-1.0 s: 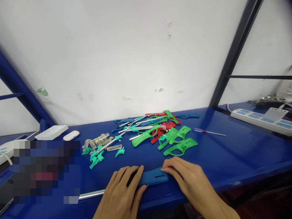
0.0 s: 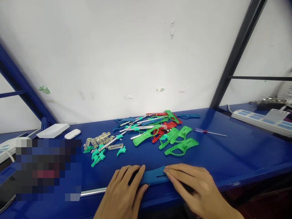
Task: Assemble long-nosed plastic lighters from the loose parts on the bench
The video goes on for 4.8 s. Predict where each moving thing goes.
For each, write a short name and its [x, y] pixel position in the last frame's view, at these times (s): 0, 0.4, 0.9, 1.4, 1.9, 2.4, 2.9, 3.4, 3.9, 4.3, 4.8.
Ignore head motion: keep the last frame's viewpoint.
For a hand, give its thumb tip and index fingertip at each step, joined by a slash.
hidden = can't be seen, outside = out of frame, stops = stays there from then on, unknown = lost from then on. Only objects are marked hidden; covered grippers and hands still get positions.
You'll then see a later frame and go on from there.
small screwdriver with purple-red handle: [208, 133] [208, 133] [208, 133] [208, 133] [208, 133] [211, 132] [177, 152] [179, 153] [180, 154] [176, 158] [165, 160]
tiny silver screw: [164, 170] [165, 170] [163, 168] [166, 171] [168, 174] stops
left hand: [142, 184]/[145, 166] [143, 183]/[146, 166] [144, 183]/[147, 166] [146, 186]/[149, 169] stops
right hand: [172, 175]/[163, 174] [171, 174]/[165, 175] [164, 168]/[165, 173] [167, 169]/[169, 176] [190, 143]/[186, 142] [202, 128]/[204, 129] [184, 145]/[179, 134] [187, 145]/[182, 134] [189, 145]/[183, 134] [183, 153]/[181, 137] [172, 156]/[164, 147]

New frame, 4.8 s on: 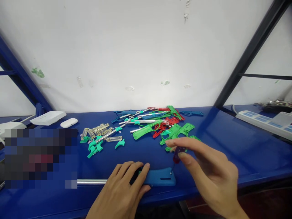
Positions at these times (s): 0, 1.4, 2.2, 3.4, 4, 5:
small screwdriver with purple-red handle: [176, 160] [179, 157] [181, 160] [185, 159] [182, 160] [181, 161]
right hand: [178, 154]/[172, 144] [183, 147]/[175, 142] [181, 153]/[173, 147] [181, 156]/[187, 147] [187, 150]/[178, 140] [183, 156]/[174, 147]

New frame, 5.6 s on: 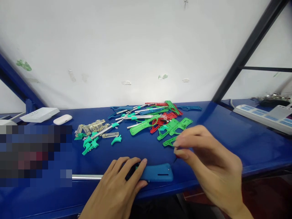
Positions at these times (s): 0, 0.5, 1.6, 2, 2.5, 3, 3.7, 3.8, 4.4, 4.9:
right hand: [178, 149]/[176, 144] [183, 149]/[175, 141] [179, 157]/[174, 147] [177, 157]/[190, 148] [176, 159]/[177, 149] [178, 157]/[174, 152] [183, 155]/[171, 144] [178, 156]/[175, 149] [175, 155]/[185, 149] [185, 153]/[175, 146]

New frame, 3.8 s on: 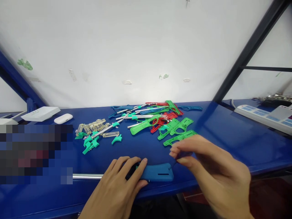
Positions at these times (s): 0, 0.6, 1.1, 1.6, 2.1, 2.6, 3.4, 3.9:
blue long-nosed lighter: [148, 173] [148, 173] [148, 173] [148, 173] [146, 172] [141, 167] [137, 159] [150, 148]
small screwdriver with purple-red handle: [179, 159] [181, 158] [178, 160] [183, 157] [218, 130] [213, 138] stops
left hand: [142, 178]/[148, 161] [142, 178]/[148, 160] [142, 179]/[148, 161] [141, 178]/[147, 161] [139, 178]/[147, 159] [134, 173]/[135, 151] [120, 176]/[134, 170] [121, 174]/[136, 174]
right hand: [178, 155]/[175, 148] [175, 155]/[186, 149] [186, 152]/[176, 146] [187, 151]/[192, 140] [228, 120]/[231, 120] [222, 124]/[218, 125] [151, 170]/[145, 158] [158, 160]/[154, 150]

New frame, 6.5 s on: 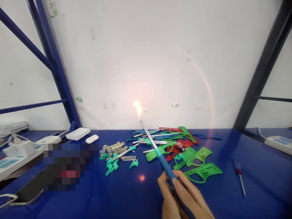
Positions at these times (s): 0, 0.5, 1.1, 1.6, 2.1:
blue long-nosed lighter: hidden [164, 163] [169, 167] [170, 165] [166, 160]

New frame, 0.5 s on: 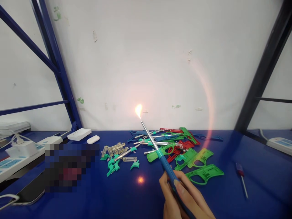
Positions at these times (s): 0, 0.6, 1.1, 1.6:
blue long-nosed lighter: [165, 164] [170, 168] [172, 166] [167, 161]
left hand: [197, 191]/[179, 165] [185, 189]/[175, 165] [185, 185]/[180, 164] [185, 172]/[180, 166]

